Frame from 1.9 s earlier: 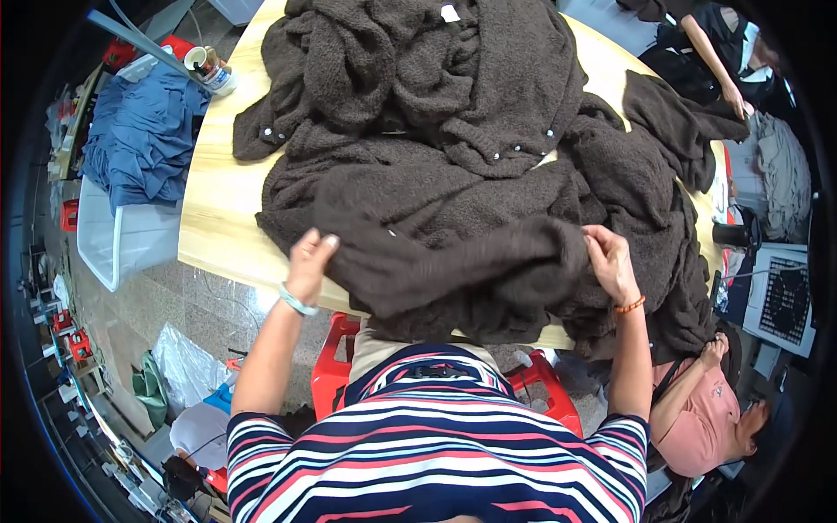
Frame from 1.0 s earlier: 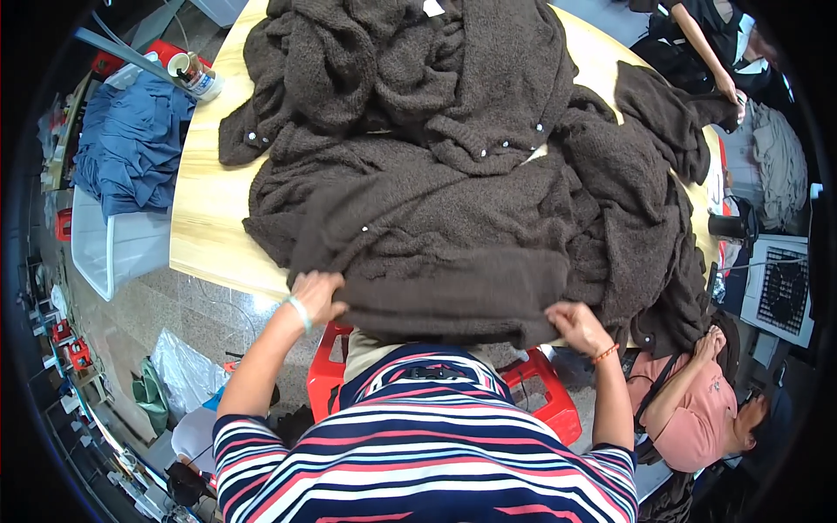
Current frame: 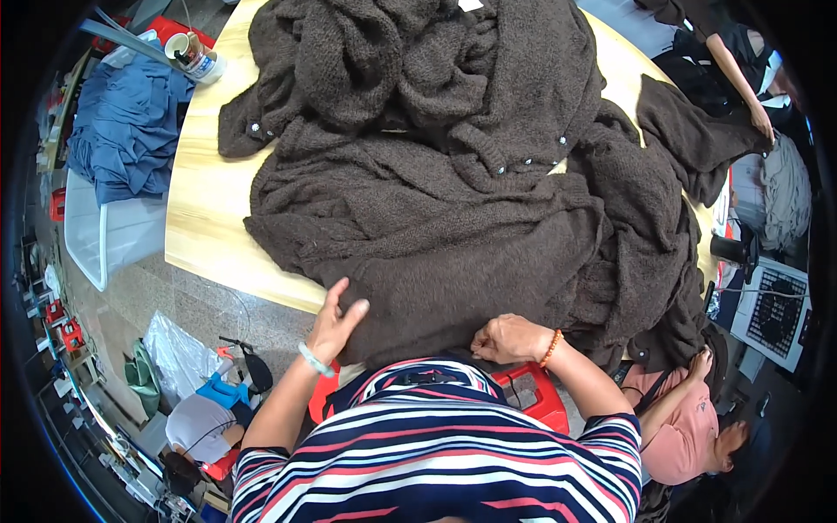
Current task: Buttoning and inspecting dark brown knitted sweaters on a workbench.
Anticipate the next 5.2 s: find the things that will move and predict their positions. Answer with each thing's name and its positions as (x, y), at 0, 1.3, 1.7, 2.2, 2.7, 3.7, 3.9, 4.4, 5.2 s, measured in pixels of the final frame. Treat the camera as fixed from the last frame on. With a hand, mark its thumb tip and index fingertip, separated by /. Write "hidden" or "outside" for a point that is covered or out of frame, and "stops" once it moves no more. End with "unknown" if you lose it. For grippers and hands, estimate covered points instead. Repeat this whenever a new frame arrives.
dark brown knitted cardigan: (438, 268) (424, 274) (438, 242) (445, 262) (442, 254) (448, 245) (444, 244) (446, 253) (445, 255)
left hand: (365, 308)/(345, 279) (327, 284)/(340, 251) (197, 174)/(199, 155) (329, 284)/(339, 271) (359, 337)/(369, 320) (360, 277)/(355, 256) (359, 285)/(359, 277) (341, 297)/(348, 295) (358, 314)/(357, 313)
right hand: (477, 353)/(478, 349) (451, 302)/(442, 256) (665, 169)/(655, 137) (593, 264)/(591, 239) (485, 346)/(480, 334) (380, 280)/(368, 258) (379, 286)/(371, 278) (351, 335)/(347, 302) (372, 319)/(374, 311)

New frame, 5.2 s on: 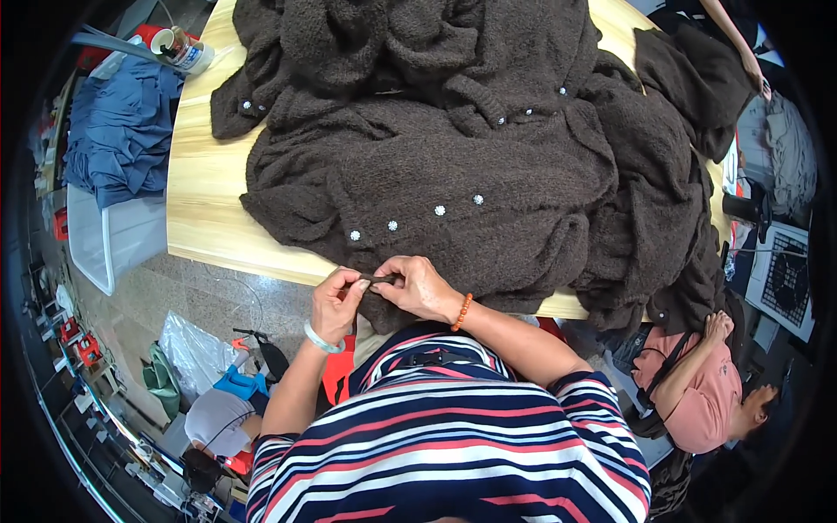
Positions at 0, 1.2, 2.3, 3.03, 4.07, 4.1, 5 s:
dark brown knitted cardigan: (451, 212) (457, 206) (461, 197) (454, 205) (452, 203) (452, 203) (460, 211)
left hand: (363, 282)/(362, 281) (361, 246)/(359, 248) (371, 268)/(365, 241) (372, 252)/(374, 248) (360, 258)/(360, 251) (356, 256)/(356, 249) (405, 235)/(408, 219)
right hand: (379, 285)/(380, 277) (381, 259)/(376, 242) (386, 260)/(383, 242) (398, 257)/(391, 251) (389, 261)/(396, 253) (396, 260)/(401, 252) (419, 256)/(413, 251)

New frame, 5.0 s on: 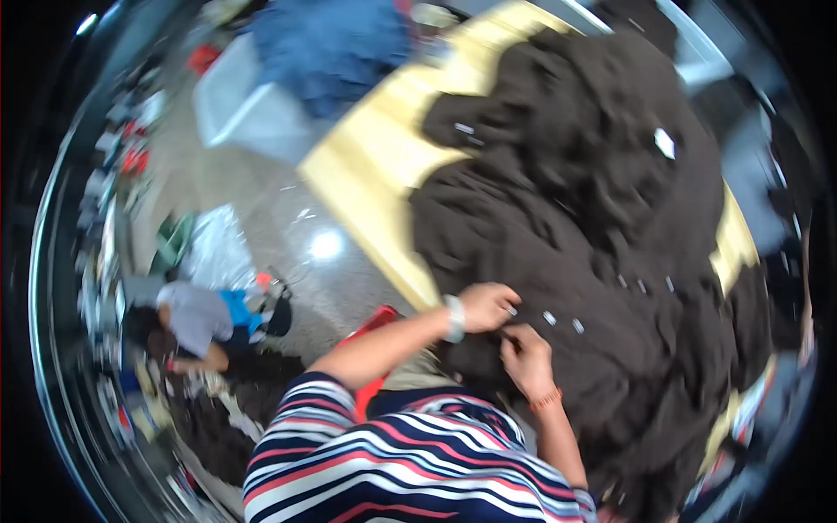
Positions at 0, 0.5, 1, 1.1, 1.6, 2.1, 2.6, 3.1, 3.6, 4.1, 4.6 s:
dark brown knitted cardigan: (556, 327) (560, 324) (563, 303) (564, 298) (560, 294) (555, 297) (554, 305) (560, 305) (566, 307) (562, 313) (546, 319)
left hand: (504, 316)/(513, 307) (535, 312)/(533, 309) (541, 301)/(539, 294) (541, 299)/(540, 293) (537, 311)/(540, 303) (529, 315)/(532, 308) (529, 321)/(531, 314) (528, 324)/(531, 317) (524, 322)/(526, 318) (523, 325)/(524, 320) (503, 327)/(504, 324)
right hand: (508, 338)/(507, 332) (535, 323)/(537, 317) (541, 310)/(539, 298) (540, 309)/(539, 299) (542, 313)/(544, 305) (542, 314)/(543, 306) (535, 323)/(536, 314) (540, 326)/(539, 317) (540, 329)/(537, 317) (533, 332)/(527, 321) (523, 334)/(517, 326)

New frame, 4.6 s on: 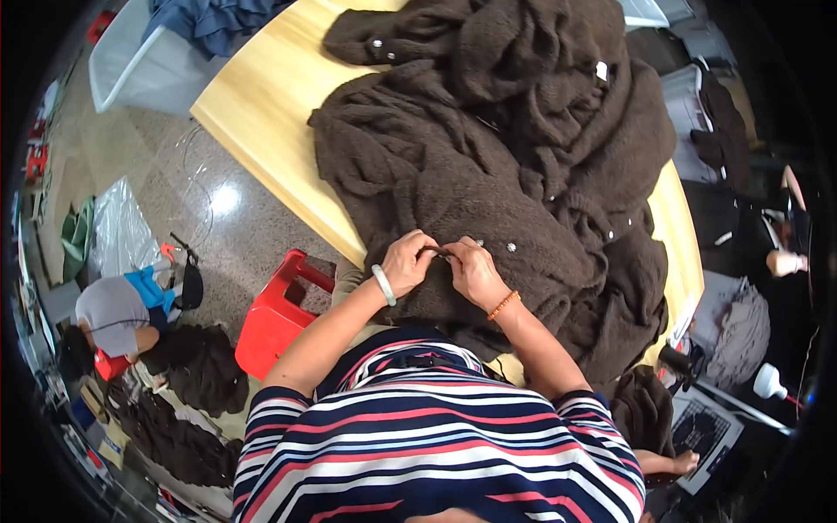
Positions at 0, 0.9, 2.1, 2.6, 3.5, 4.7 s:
dark brown knitted cardigan: (477, 238) (484, 240) (484, 236) (482, 239) (477, 251) (495, 247)
left hand: (431, 250)/(432, 247) (425, 246)/(427, 243) (438, 245)/(440, 242) (429, 252)/(431, 249) (434, 284)/(437, 277) (443, 249)/(441, 251)
right hand: (454, 256)/(447, 248) (447, 260)/(442, 249) (458, 258)/(447, 248) (443, 259)/(444, 260) (455, 290)/(454, 278) (450, 268)/(455, 259)

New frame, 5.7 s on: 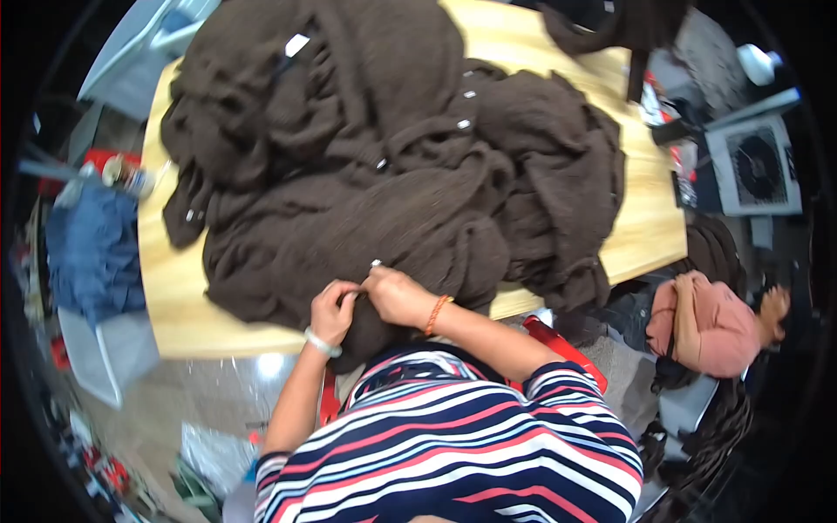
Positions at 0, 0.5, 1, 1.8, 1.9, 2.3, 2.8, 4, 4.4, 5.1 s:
dark brown knitted cardigan: (386, 255) (388, 252) (383, 258) (390, 248) (392, 247) (393, 236) (401, 236) (385, 259) (385, 256) (381, 250)
left hand: (351, 294)/(354, 289) (346, 299)/(349, 296) (349, 301)/(351, 298) (341, 313)/(343, 306) (342, 315)/(344, 308) (348, 305)/(345, 302) (376, 306)/(375, 281) (384, 314)/(376, 311) (374, 308)/(375, 300) (382, 277)/(382, 280)
right hand: (375, 296)/(369, 293) (368, 300)/(362, 298) (364, 305)/(366, 297) (363, 310)/(357, 301) (363, 312)/(357, 303) (366, 303)/(363, 297) (383, 300)/(384, 295) (392, 314)/(394, 306) (393, 307)/(391, 300) (392, 290)/(391, 280)

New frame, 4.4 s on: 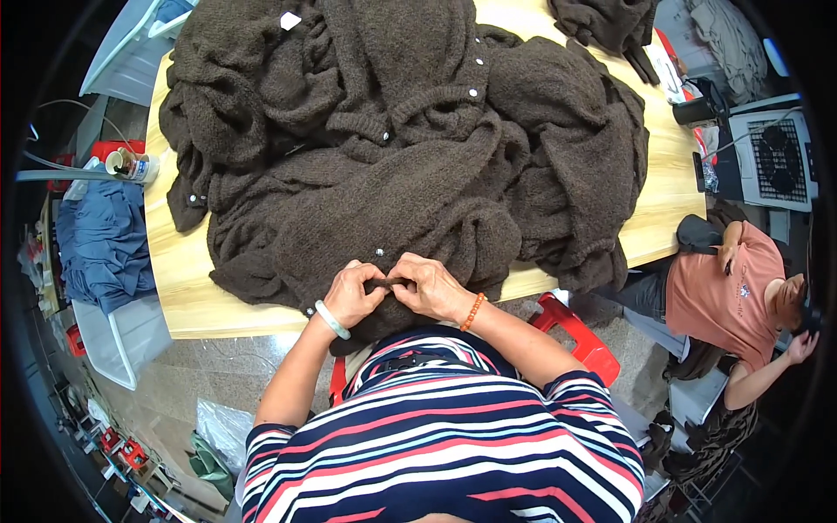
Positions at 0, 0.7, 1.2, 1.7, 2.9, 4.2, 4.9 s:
dark brown knitted cardigan: (390, 233) (386, 227) (399, 219) (406, 223) (393, 227) (405, 225) (408, 228)
left hand: (379, 287)/(380, 279) (387, 255)/(388, 258) (383, 270)/(384, 254) (366, 264)/(372, 260) (372, 256)/(375, 252) (370, 272)/(367, 269) (370, 271)/(366, 272)
right hand: (397, 287)/(395, 280) (397, 269)/(396, 259) (392, 268)/(391, 253) (386, 270)/(384, 261) (394, 261)/(389, 253) (385, 272)/(387, 269) (383, 273)/(388, 275)

